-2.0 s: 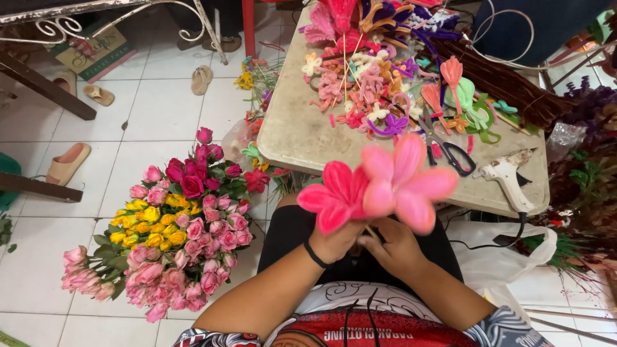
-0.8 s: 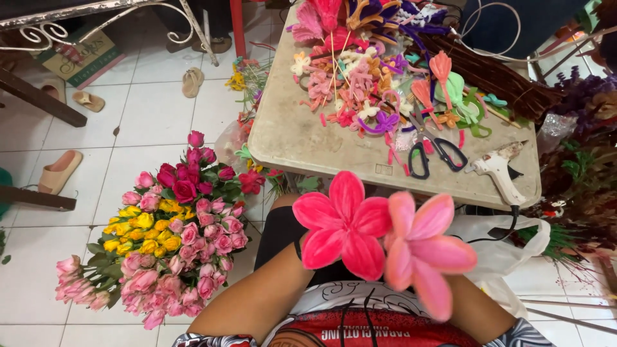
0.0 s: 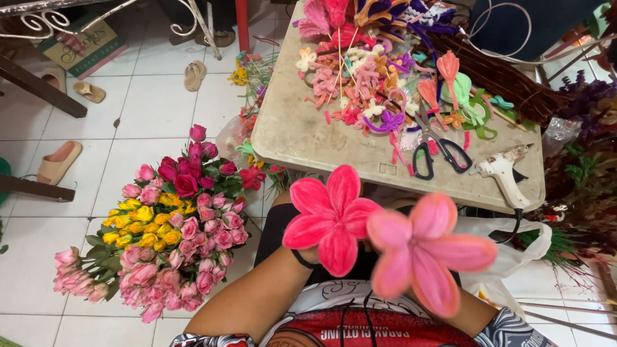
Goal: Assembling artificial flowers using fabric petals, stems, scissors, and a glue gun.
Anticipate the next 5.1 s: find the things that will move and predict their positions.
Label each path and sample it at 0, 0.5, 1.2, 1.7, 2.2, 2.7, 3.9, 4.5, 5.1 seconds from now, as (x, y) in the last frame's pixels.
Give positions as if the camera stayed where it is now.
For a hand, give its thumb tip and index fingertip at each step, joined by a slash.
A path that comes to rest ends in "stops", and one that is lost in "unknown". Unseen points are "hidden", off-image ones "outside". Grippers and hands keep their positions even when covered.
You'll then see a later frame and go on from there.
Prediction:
hot pink six-petal flower on a stick: (333, 220) (338, 224) (363, 203) (363, 199) (373, 180) (411, 195) (381, 283) (438, 208) (199, 94)
light pink orange-edged flower on a stick: (426, 251) (428, 222) (437, 200) (433, 202) (445, 184) (490, 204) (425, 152) (395, 175) (159, 109)
large hot pink flower on a stick: (335, 10) (335, 10) (335, 10) outside outside (339, 5) (290, 217) (272, 229) (110, 74)
purple and orange flower on a stick: (378, 12) (378, 12) (378, 12) (387, 2) outside (403, 44) (386, 180) (355, 149) (110, 99)
left hand: (304, 254)/(307, 238) (352, 209)/(356, 186) (341, 79)/(340, 70) (353, 63)/(337, 66) (361, 61)/(358, 73) (362, 91)/(358, 87) (386, 213)/(389, 210) (382, 263)/(392, 227) (203, 135)/(204, 134)
right hand: (419, 240)/(429, 242) (419, 267)/(425, 261) (393, 217)/(390, 202) (405, 213)/(400, 211) (415, 209)/(401, 214) (408, 223)/(407, 220) (383, 304)/(379, 292) (347, 278)/(338, 264) (356, 251)/(347, 245)

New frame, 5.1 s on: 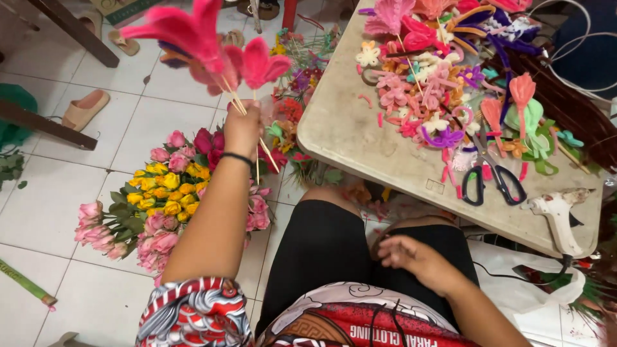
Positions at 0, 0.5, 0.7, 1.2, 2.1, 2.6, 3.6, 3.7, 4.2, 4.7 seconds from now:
light pink orange-edged flower on a stick: (218, 73) (265, 105) (275, 108) hidden hidden hidden hidden hidden hidden hidden
large hot pink flower on a stick: (183, 29) (297, 73) (307, 82) hidden hidden hidden hidden hidden hidden hidden
purple and orange flower on a stick: (175, 56) (265, 78) (279, 83) hidden hidden hidden hidden hidden hidden hidden
pink ruffled flower on a stick: (389, 13) (389, 13) (389, 13) (389, 13) (389, 13) (373, 5) outside outside (602, 186) (496, 194)
left hand: (256, 109)/(257, 107) (304, 121)/(293, 125) (302, 126)/(289, 127) (287, 123)/(280, 121) (403, 50)/(397, 59) (409, 53)/(411, 44) (505, 35)/outside (516, 27)/outside (500, 227)/(520, 226) (467, 37)/(478, 14)
right hand: (393, 257)/(382, 249) (396, 261)/(388, 251) (395, 260)/(387, 251) (398, 257)/(389, 248) (397, 258)/(387, 249) (397, 255)/(388, 245) (403, 252)/(394, 242) (410, 246)/(403, 236) (458, 241)/(450, 234) (457, 233)/(448, 227)

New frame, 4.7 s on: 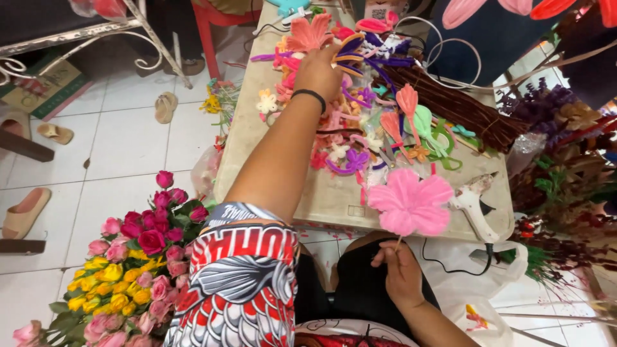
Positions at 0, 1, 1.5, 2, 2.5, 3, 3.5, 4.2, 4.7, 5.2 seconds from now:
pink ruffled flower on a stick: (411, 202) (410, 203) (424, 210) (340, 227) (377, 238) (270, 163) (134, 131) hidden hidden hidden
coral ruffled flower on a stick: (309, 33) (303, 126) (299, 189) (277, 278) (305, 264) (199, 251) (119, 167) hidden hidden hidden
left hand: (337, 70)/(339, 49) (311, 44)/(307, 22) (325, 241)/(323, 240) (312, 256)/(315, 258) (298, 256)/(309, 259) (266, 249)/(282, 251) (167, 199)/(173, 185) (226, 183)/(225, 181) (286, 270)/(278, 247) (289, 260)/(284, 246)
right hand: (389, 249)/(381, 244) (389, 249)/(381, 242) (383, 260)/(373, 250) (340, 276)/(332, 270) (331, 289)/(325, 281) (319, 289)/(313, 262) (329, 290)/(320, 273) (332, 287)/(326, 266) (334, 283)/(328, 270) (406, 135)/(423, 114)

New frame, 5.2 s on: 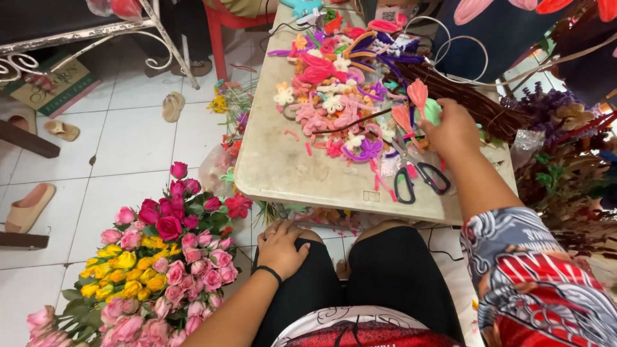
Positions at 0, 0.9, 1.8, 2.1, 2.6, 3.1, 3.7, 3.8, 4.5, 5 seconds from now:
purple petals with orange edges: (361, 51) (364, 44) (407, 122) (401, 126) stops
hot pink petal cluster: (319, 70) (319, 70) (319, 70) (319, 70) (313, 70) (307, 70) (311, 60) (327, 42) (391, 98) (391, 98)
right hand: (422, 126)/(438, 105) (373, 64)/(374, 42) (417, 124)/(412, 109) (377, 81)/(385, 59) (328, 77)/(331, 55) (333, 80)/(324, 70) (336, 53)/(340, 54) (351, 31)/(359, 39) (415, 53)/(435, 57) (388, 48)/outside

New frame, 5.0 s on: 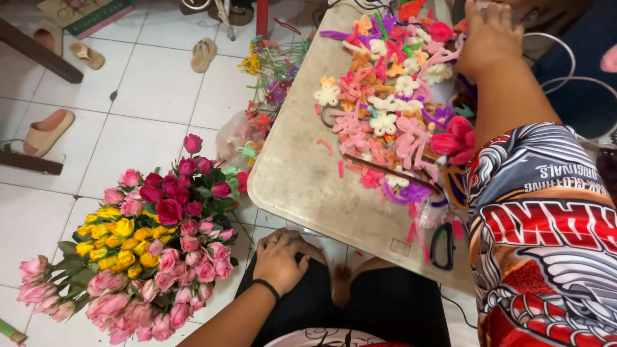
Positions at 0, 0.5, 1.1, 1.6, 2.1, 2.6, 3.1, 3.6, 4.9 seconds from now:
purple petals with white edges: hidden hidden (474, 113) (471, 204) (444, 220) stops
pink petals with coral edges: hidden hidden (452, 82) (483, 171) (494, 175) stops
light pink petal cluster: hidden (464, 49) (464, 49) (464, 49) (464, 49) (451, 39) (466, 39) hidden (451, 94)
right hand: (462, 66)/outside (509, 19)/(519, 17) (483, 124)/(453, 83) (456, 223)/(498, 172) (488, 74)/(508, 44) (452, 42)/(470, 36) (462, 62)/(477, 51) unknown

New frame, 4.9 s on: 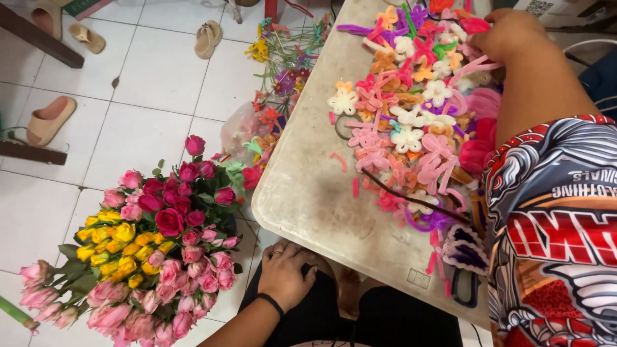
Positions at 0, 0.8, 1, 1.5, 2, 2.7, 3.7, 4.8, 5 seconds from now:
purple petals with white edges: (466, 250) (466, 250) (466, 250) (466, 250) (466, 250) (466, 250) outside outside outside
pair of pink and orange petals: hidden hidden (488, 19) (475, 69) (365, 189) (375, 201) stops
left hand: (311, 271)/(312, 264) (311, 266)/(311, 254) (314, 268)/(312, 255) (314, 269)/(313, 258) (322, 273)/(321, 259) (372, 310)/(382, 294) outside/(419, 345) outside outside

